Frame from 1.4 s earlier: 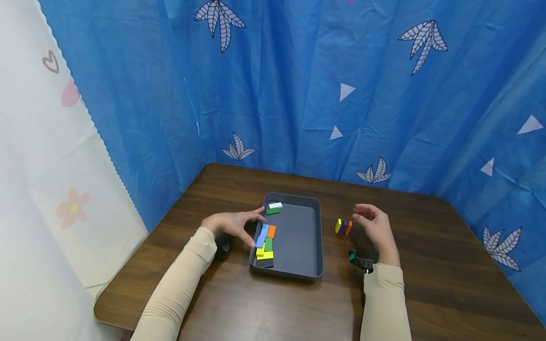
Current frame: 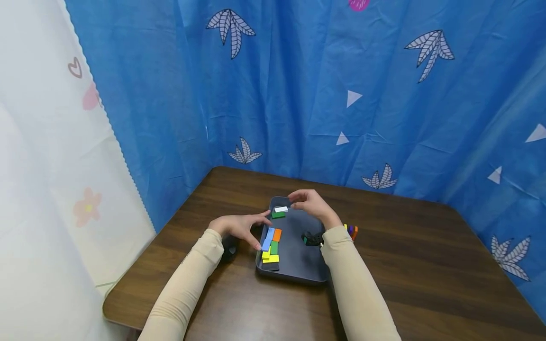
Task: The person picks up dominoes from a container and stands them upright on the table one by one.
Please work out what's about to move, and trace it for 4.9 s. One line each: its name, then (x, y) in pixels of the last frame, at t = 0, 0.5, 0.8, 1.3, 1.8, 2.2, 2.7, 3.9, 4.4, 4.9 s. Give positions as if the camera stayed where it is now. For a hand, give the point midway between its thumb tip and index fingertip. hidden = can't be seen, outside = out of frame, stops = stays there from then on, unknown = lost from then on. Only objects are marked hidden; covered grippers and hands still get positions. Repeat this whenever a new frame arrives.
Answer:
green domino: (279, 215) (279, 215) (279, 215) (277, 218) (278, 222) (277, 224) (278, 224) (286, 223) (289, 215) (303, 214)
right hand: (290, 203) (285, 213) (284, 215) (282, 219) (280, 221) (280, 224) (283, 225) (289, 222) (292, 216) (306, 214)

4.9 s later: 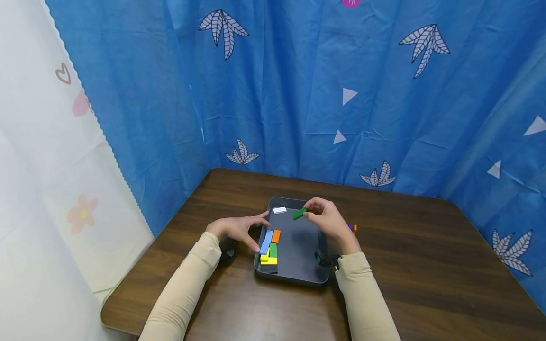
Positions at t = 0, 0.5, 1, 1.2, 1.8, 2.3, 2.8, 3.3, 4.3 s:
green domino: (299, 214) (314, 212) (337, 211) (345, 211) (363, 215) (364, 223) (361, 228) (360, 231) (360, 233)
right hand: (303, 213) (319, 210) (342, 208) (351, 208) (369, 213) (368, 219) (364, 226) (362, 229) (366, 217)

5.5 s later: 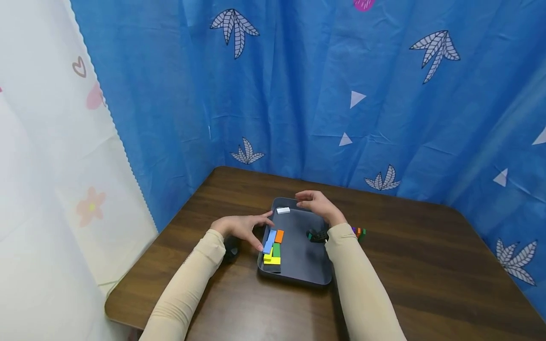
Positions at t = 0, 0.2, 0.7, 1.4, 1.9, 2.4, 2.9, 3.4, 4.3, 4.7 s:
white domino: (283, 210) (283, 210) (283, 210) (282, 210) (282, 210) (282, 211) (283, 210) (285, 205) (312, 204) (317, 208)
right hand: (296, 201) (292, 205) (287, 211) (286, 212) (285, 214) (286, 215) (286, 210) (288, 204) (315, 200) (320, 203)

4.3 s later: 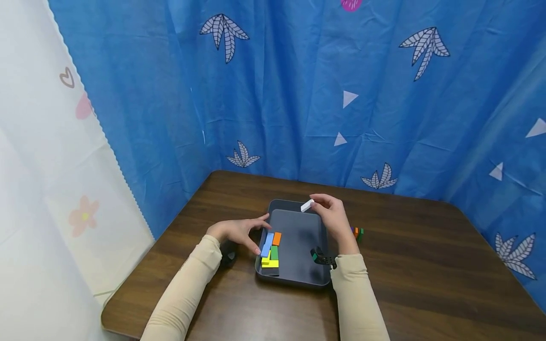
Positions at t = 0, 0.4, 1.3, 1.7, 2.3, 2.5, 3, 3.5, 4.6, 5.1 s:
white domino: (307, 206) (312, 209) (354, 213) (372, 223) (367, 233) stops
right hand: (310, 201) (315, 204) (358, 208) (375, 218) (371, 229) (370, 231) (369, 234) (370, 233) (368, 213) (317, 208)

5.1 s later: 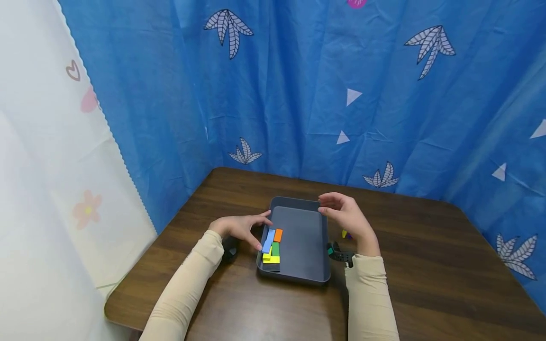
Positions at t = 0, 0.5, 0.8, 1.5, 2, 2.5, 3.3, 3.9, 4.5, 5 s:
orange domino: (278, 236) (278, 236) (278, 236) (278, 235) (280, 240) (281, 241) (286, 231) (298, 218) (318, 211) (347, 209)
right hand: (319, 206) (285, 221) (279, 231) (277, 238) (282, 241) (284, 243) (289, 232) (301, 219) (322, 210) (350, 204)

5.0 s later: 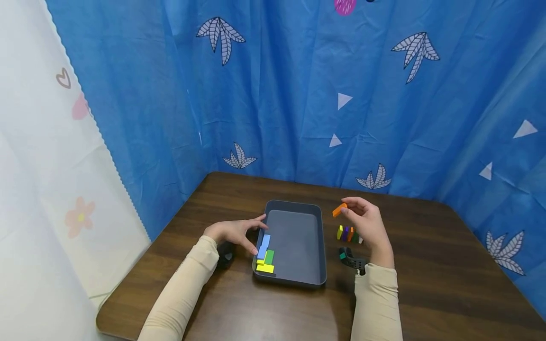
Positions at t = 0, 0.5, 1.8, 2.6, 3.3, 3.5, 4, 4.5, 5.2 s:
orange domino: (340, 210) (366, 215) (370, 234) (367, 236) stops
right hand: (342, 206) (370, 211) (374, 232) (370, 235) (380, 223) (379, 213) (336, 199) (294, 209) (270, 232)

